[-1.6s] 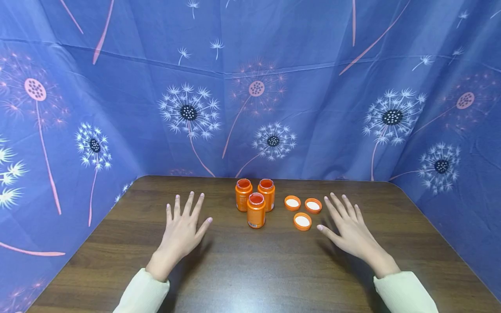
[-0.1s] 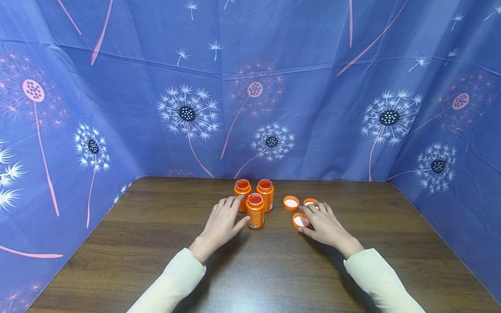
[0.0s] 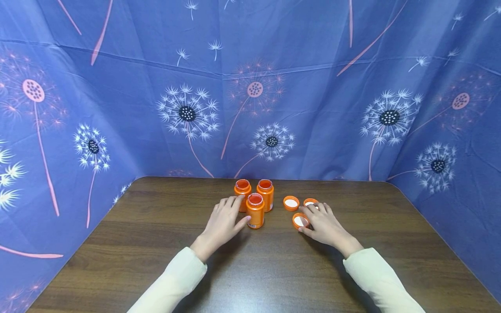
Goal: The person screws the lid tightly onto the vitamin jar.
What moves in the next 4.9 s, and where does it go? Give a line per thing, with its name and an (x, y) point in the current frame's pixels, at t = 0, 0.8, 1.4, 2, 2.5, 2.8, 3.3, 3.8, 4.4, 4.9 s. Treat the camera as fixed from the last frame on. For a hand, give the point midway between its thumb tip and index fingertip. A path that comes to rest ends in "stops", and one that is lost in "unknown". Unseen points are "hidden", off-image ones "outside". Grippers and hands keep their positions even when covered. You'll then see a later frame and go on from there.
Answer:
orange vitamin jar: (255, 213) (255, 213) (255, 213) (254, 216) (253, 218) (254, 220) stops
orange jar lid: (300, 221) (300, 221) (300, 220) (299, 215) (293, 209) (290, 208) (285, 207) (280, 207) (275, 206) (272, 206)
left hand: (251, 207) (257, 208) (257, 210) (256, 213) (256, 216) (256, 217) (258, 219) stops
right hand: (305, 221) (304, 224) (304, 223) (304, 217) (298, 211) (294, 208) (289, 209) (283, 208) (279, 208) (276, 207)

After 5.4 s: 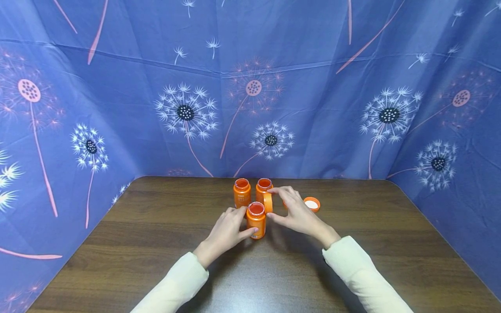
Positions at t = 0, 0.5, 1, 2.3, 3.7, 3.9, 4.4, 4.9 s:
orange jar lid: (268, 203) (263, 204) (259, 204) stops
right hand: (273, 205) (269, 206) (262, 208) (259, 212) (262, 209) stops

